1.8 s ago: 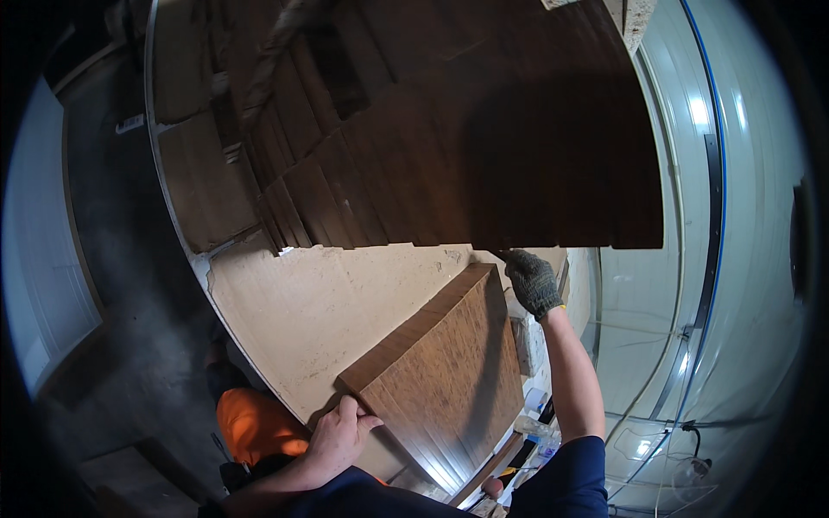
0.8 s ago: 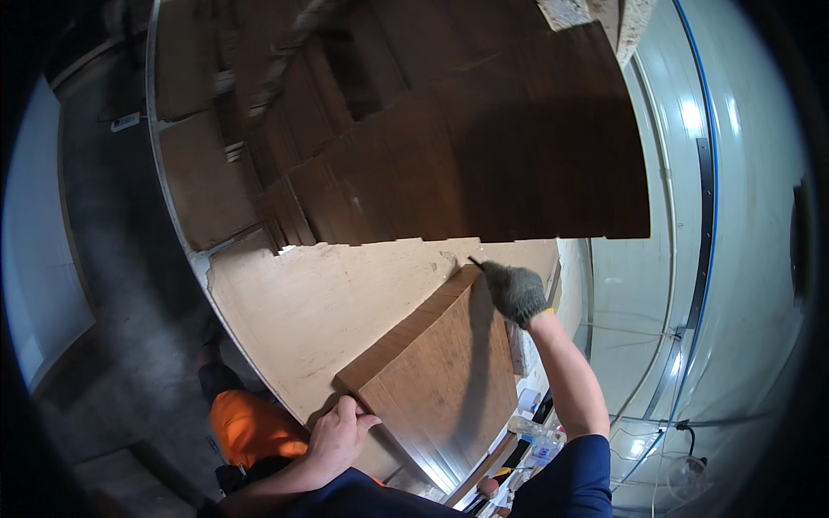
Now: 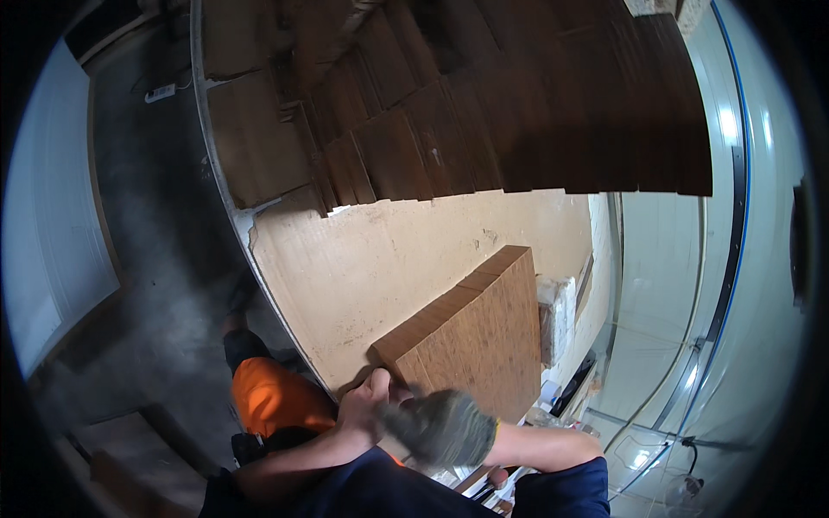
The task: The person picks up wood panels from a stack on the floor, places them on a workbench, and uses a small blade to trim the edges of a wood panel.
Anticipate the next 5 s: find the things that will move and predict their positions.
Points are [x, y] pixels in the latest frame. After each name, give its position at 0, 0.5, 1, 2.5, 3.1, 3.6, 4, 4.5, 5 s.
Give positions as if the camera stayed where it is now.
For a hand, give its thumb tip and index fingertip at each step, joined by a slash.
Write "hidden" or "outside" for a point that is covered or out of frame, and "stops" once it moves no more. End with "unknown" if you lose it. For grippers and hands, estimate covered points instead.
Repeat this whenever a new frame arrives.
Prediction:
small dark metal blade: [493, 258] [501, 267] [508, 275] [534, 249] [510, 277] [532, 239] [531, 240] stops
left hand: [403, 386]/[385, 386] [403, 390]/[385, 386] [406, 390]/[382, 382] [390, 386]/[367, 380] [383, 385]/[365, 379] [390, 389]/[368, 381] [390, 389]/[368, 381] [392, 389]/[370, 383] [400, 391]/[377, 382]
right hand: [414, 423]/[396, 391] [412, 407]/[398, 374] [500, 300]/[503, 284] [522, 273]/[528, 253] [487, 306]/[486, 278] [524, 261]/[527, 245] [459, 353]/[447, 333] [501, 292]/[500, 276] [532, 262]/[528, 249]

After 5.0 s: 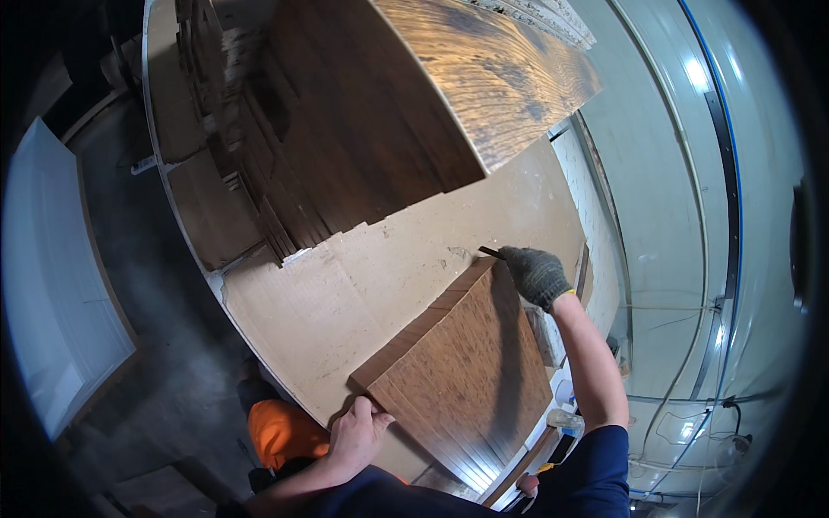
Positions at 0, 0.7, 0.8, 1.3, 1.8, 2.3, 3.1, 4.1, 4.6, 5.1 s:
small dark metal blade: [492, 253] [455, 268] [424, 337] [413, 314] hidden hidden [529, 392] stops
left hand: [393, 415]/[370, 410] [393, 414]/[371, 409] [394, 414]/[372, 409] [391, 412]/[368, 408] [385, 407]/[365, 403] [374, 405]/[356, 402] [368, 396]/[352, 391] [373, 345]/[366, 309] [405, 339]/[407, 291] [426, 298]/[428, 256]
right hand: [508, 268]/[503, 256] [442, 360]/[438, 348] [427, 387]/[422, 371] [413, 399]/[398, 383] [462, 407]/[463, 396] [476, 340]/[489, 312] [344, 455]/[342, 439] [454, 468]/[471, 466] [460, 463]/[485, 449] [470, 450]/[497, 433]

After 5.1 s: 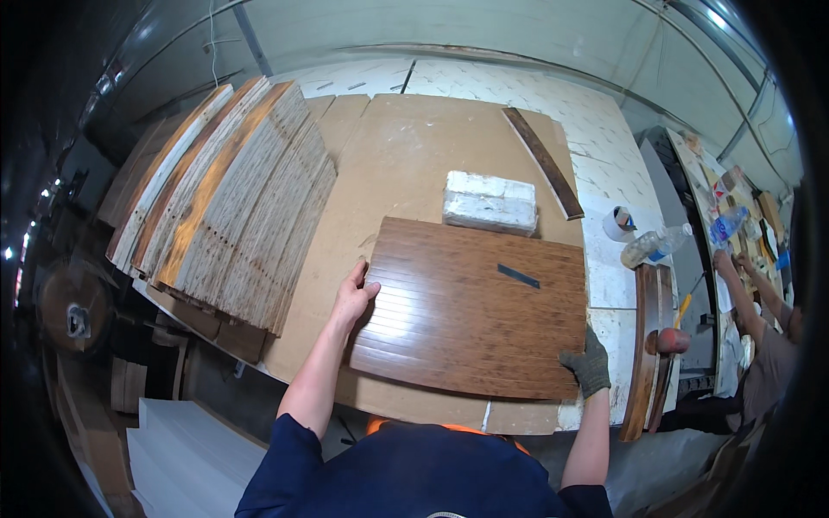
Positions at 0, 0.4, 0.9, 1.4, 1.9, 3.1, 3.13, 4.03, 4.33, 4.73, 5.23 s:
left hand: [379, 286]/[364, 261] [375, 283]/[373, 260] [368, 284]/[368, 260] [377, 284]/[375, 261] [377, 285]/[375, 261] [379, 283]/[373, 262] [379, 283]/[372, 262] [373, 303]/[368, 281] [363, 303]/[363, 280] [362, 307]/[360, 283] [372, 305]/[366, 282]
right hand: [558, 360]/[579, 324] [555, 352]/[577, 313] [547, 343]/[578, 304] [555, 341]/[582, 299] [558, 339]/[581, 302] [557, 336]/[581, 300] [557, 336]/[581, 300] [574, 344]/[583, 324] [565, 344]/[582, 328] [566, 343]/[579, 318] [574, 342]/[586, 319]

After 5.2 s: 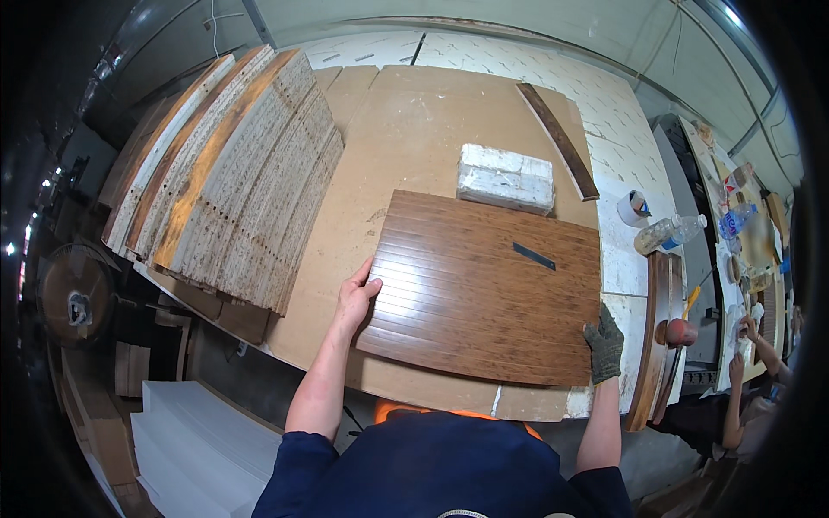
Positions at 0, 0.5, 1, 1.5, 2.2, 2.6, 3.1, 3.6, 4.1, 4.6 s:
left hand: [381, 282]/[375, 258] [381, 282]/[376, 257] [380, 282]/[378, 264] [379, 281]/[379, 264] [379, 282]/[378, 263] [380, 281]/[380, 264] [373, 309]/[362, 287] [378, 306]/[366, 275] stops
right hand: [586, 327]/[598, 304] [587, 325]/[598, 305] [588, 332]/[598, 317] [587, 333]/[597, 318] [587, 333]/[596, 315] [587, 331]/[596, 313] [585, 341]/[597, 324] [584, 345]/[601, 315] stops

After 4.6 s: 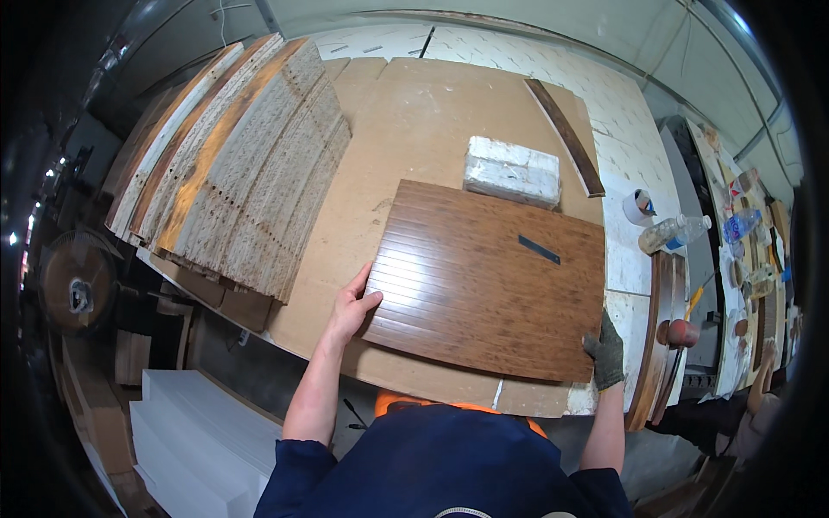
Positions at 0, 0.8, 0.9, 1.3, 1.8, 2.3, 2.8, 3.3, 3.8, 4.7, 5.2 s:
left hand: [381, 294]/[371, 261] [381, 317]/[367, 290] [382, 317]/[368, 290] [382, 317]/[369, 285] [380, 316]/[370, 284] [379, 317]/[358, 294] [377, 317]/[365, 298] [378, 319]/[363, 299] [376, 341]/[359, 314] [360, 340]/[346, 314] [359, 338]/[346, 311]
right hand: [583, 340]/[600, 307] [587, 358]/[599, 338] [585, 357]/[597, 336] [585, 357]/[597, 334] [584, 358]/[596, 334] [585, 363]/[596, 347] [583, 364]/[594, 349] [584, 363]/[594, 348] [585, 371]/[594, 357] [565, 383]/[583, 361] [559, 388]/[580, 364]

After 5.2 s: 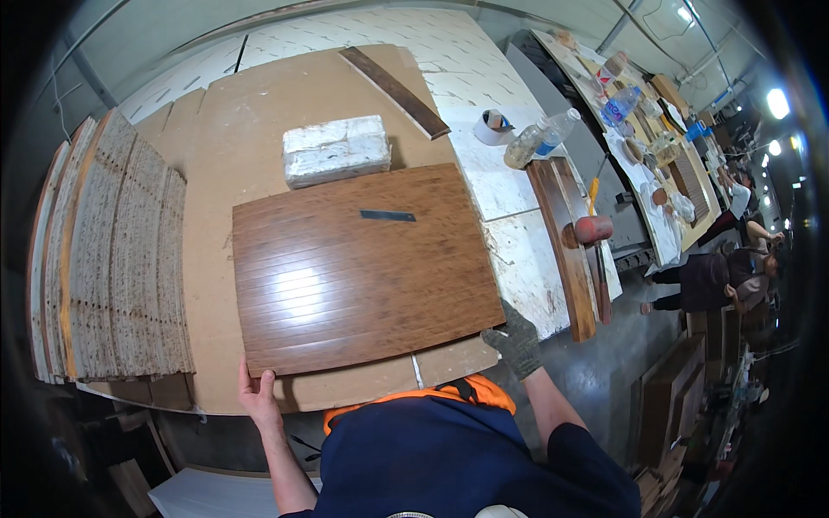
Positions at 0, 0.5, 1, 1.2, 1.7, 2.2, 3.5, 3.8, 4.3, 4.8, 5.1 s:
small dark metal blade: [387, 215] [387, 215] [387, 215] [387, 215] [384, 215] [387, 197] [252, 367] [212, 248] [226, 209] hidden hidden
left hand: [269, 373]/[246, 353] [274, 374]/[250, 353] [284, 371]/[258, 350] [288, 368]/[260, 347] [286, 367]/[260, 347] [273, 371]/[247, 348] [281, 348]/[289, 340] [318, 375]/[312, 371] [328, 377]/[322, 372] stops
right hand: [483, 335]/[494, 303] [487, 328]/[495, 296] [500, 310]/[515, 277] [471, 279]/[477, 248] [409, 221]/[413, 200] [387, 201]/[390, 170] [305, 352]/[289, 343] [254, 243]/[247, 231] [262, 199]/[257, 190] [276, 311]/[267, 312] [290, 329]/[276, 325]

